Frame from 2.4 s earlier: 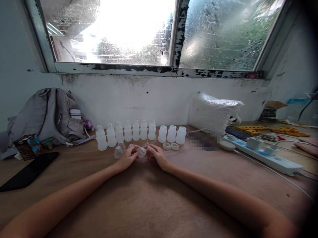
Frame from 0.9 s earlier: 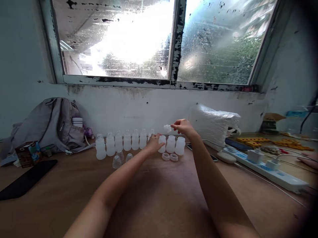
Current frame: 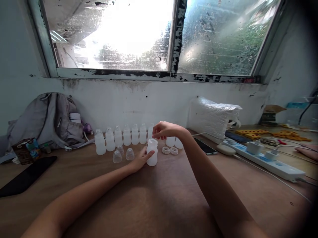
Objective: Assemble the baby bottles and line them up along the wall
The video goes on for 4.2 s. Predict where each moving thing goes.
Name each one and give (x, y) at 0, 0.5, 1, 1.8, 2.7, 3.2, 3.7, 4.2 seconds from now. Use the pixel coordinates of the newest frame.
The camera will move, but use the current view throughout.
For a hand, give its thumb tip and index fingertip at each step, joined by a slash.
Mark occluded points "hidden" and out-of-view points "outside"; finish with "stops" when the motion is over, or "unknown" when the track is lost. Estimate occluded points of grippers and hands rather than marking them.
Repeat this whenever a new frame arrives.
frosted baby bottle body: (152, 156) (153, 155) (153, 155) (150, 154) (150, 155) (150, 146) (146, 141) (147, 143)
white screw ring with clear nipple: (153, 142) (154, 143) (153, 143) (154, 140) (154, 141) (150, 128) (152, 124) (153, 124)
left hand: (154, 150)/(154, 149) (158, 164)/(156, 153) (158, 164)/(157, 153) (155, 157)/(155, 151) (155, 157)/(154, 154) (153, 143)/(156, 152) (148, 138)/(157, 145) (151, 141)/(158, 148)
right hand: (154, 138)/(156, 138) (155, 139)/(155, 140) (153, 140)/(159, 140) (152, 134)/(160, 137) (151, 135)/(162, 138) (148, 124)/(139, 131) (150, 119)/(137, 123) (149, 120)/(136, 118)

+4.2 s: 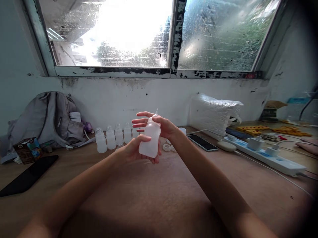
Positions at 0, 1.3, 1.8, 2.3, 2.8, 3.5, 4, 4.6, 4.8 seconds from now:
frosted baby bottle body: (150, 141) (112, 132) (115, 134) (121, 131) (128, 133) (145, 150) (150, 140) (159, 134) (160, 135)
white screw ring with clear nipple: (155, 121) (120, 130) (124, 132) (131, 129) (138, 129) (154, 142) (153, 131) (159, 127) (160, 127)
clear dome bottle cap: hidden (130, 152) (142, 128) (139, 128) (143, 127) (159, 138) (154, 127) (160, 123) (160, 124)
left hand: (153, 138)/(160, 145) (112, 141)/(109, 133) (118, 141)/(114, 133) (124, 140)/(119, 136) (133, 141)/(125, 135) (152, 158)/(143, 152) (149, 150)/(143, 132) (130, 151)/(131, 142) (136, 152)/(136, 144)
right hand: (151, 118)/(138, 116) (134, 154)/(129, 146) (147, 128)/(145, 124) (148, 130)/(144, 125) (148, 131)/(142, 125) (160, 139)/(153, 136) (155, 126)/(154, 125) (161, 124)/(158, 118) (160, 125)/(159, 118)

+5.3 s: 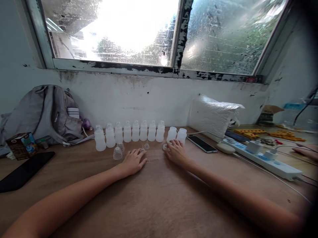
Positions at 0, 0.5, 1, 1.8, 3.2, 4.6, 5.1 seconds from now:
white screw ring: (165, 147) (158, 150) (157, 163) (158, 165) (158, 164) (148, 161) (154, 167)
clear silicone nipple: (143, 151) (153, 158) (155, 167) (156, 167) (156, 165) (151, 161) (156, 163)
left hand: (147, 160)/(147, 152) (151, 165)/(155, 160) (151, 166)/(147, 168) (154, 173)/(154, 164) (154, 170)/(157, 161) (149, 161)/(152, 157) (146, 155)/(150, 153)
right hand: (166, 148)/(167, 146) (160, 157)/(159, 151) (160, 166)/(158, 158) (156, 157)/(157, 162) (156, 163)/(158, 160) (155, 162)/(151, 154) (157, 153)/(158, 163)

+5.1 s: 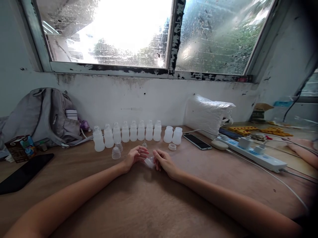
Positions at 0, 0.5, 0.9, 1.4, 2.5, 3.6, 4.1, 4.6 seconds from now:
frosted baby bottle body: (168, 135) (168, 135) (168, 135) (161, 149) (161, 160) (159, 161) (156, 164) (154, 164)
white screw ring: (150, 163) (148, 161) (145, 158) (144, 151) (150, 158) (148, 159) (145, 160) hidden
clear silicone nipple: (152, 159) (148, 160) (143, 155) (140, 152) hidden hidden hidden hidden
left hand: (143, 153)/(147, 151) (148, 163)/(152, 157) (147, 156)/(146, 154) (143, 147)/(143, 148) (152, 165)/(154, 159) (154, 169)/(155, 154) (142, 160)/(143, 157) (147, 168)/(144, 161)
right hand: (153, 150)/(155, 160) (152, 154)/(152, 151) (168, 130)/(172, 123) (160, 152)/(159, 142) (156, 166)/(155, 153) (156, 166)/(153, 153) (152, 168)/(151, 161) (153, 171)/(150, 156)

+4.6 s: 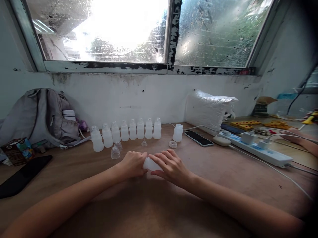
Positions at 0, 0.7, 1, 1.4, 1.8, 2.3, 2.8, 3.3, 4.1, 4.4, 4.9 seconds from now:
frosted baby bottle body: (153, 164) (154, 166) (153, 159) (159, 153) (159, 154) (158, 157) (158, 158) (159, 158) (161, 159) (160, 166) (164, 172)
white screw ring: hidden hidden hidden (150, 148) (149, 151) (149, 154) (148, 154) (149, 155) (150, 156) (148, 163) (152, 168)
clear silicone nipple: hidden hidden hidden (145, 145) (144, 148) (143, 151) (143, 153) (143, 153) (144, 154) (143, 161) (145, 165)
clear dome bottle cap: (115, 153) (115, 153) (115, 153) (115, 153) (115, 152) (130, 149) (138, 151) (143, 152) (144, 154) (141, 161) (144, 165)
left hand: (146, 168)/(144, 161) (141, 165)/(142, 164) (140, 157)/(143, 155) (116, 152)/(119, 145) (111, 154)/(117, 147) (129, 145)/(124, 148) (136, 143)/(129, 152) (142, 146)/(136, 156) (148, 149)/(147, 154) (146, 158)/(143, 162) (151, 167)/(146, 163)
right hand: (152, 171)/(149, 155) (155, 173)/(156, 167) (150, 169)/(156, 162) (156, 160)/(159, 153) (156, 163)/(158, 154) (156, 165)/(158, 155) (156, 166)/(158, 156) (156, 167)/(156, 156) (157, 167)/(157, 154) (156, 176)/(155, 161) (159, 181)/(156, 164)

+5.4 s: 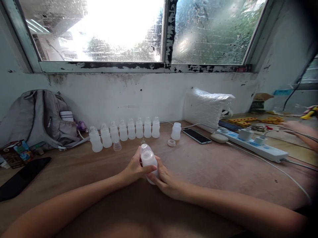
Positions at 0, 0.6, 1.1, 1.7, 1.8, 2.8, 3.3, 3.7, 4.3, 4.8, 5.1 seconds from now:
frosted baby bottle body: (151, 169) (145, 154) (139, 148) (160, 133) (163, 131) stops
white screw ring: (148, 159) (145, 144) (139, 138) (161, 125) (165, 123) stops
white screw ring: (171, 143) (171, 143) (171, 143) (171, 143) (171, 143) (170, 143) (146, 147) (144, 152) (140, 158) stops
clear silicone nipple: (146, 151) (145, 138) hidden hidden hidden (164, 119) stops
clear silicone nipple: (143, 141) (143, 141) (143, 141) (143, 141) (143, 141) (143, 143) (142, 158) (141, 161) (140, 160) stops
clear dome bottle cap: (146, 151) (145, 138) (140, 131) (161, 121) (165, 119) stops
left hand: (157, 167)/(151, 155) (150, 162)/(147, 147) (143, 160)/(138, 148) (127, 145)/(127, 139) (127, 145)/(127, 140) (149, 149)/(148, 142) (141, 170)/(146, 159) (139, 164)/(143, 160) (135, 158)/(136, 158) (137, 162)/(139, 159) (137, 163)/(140, 159)
right hand: (149, 174)/(146, 156) (148, 158)/(150, 137) (140, 133)/(143, 130) unknown

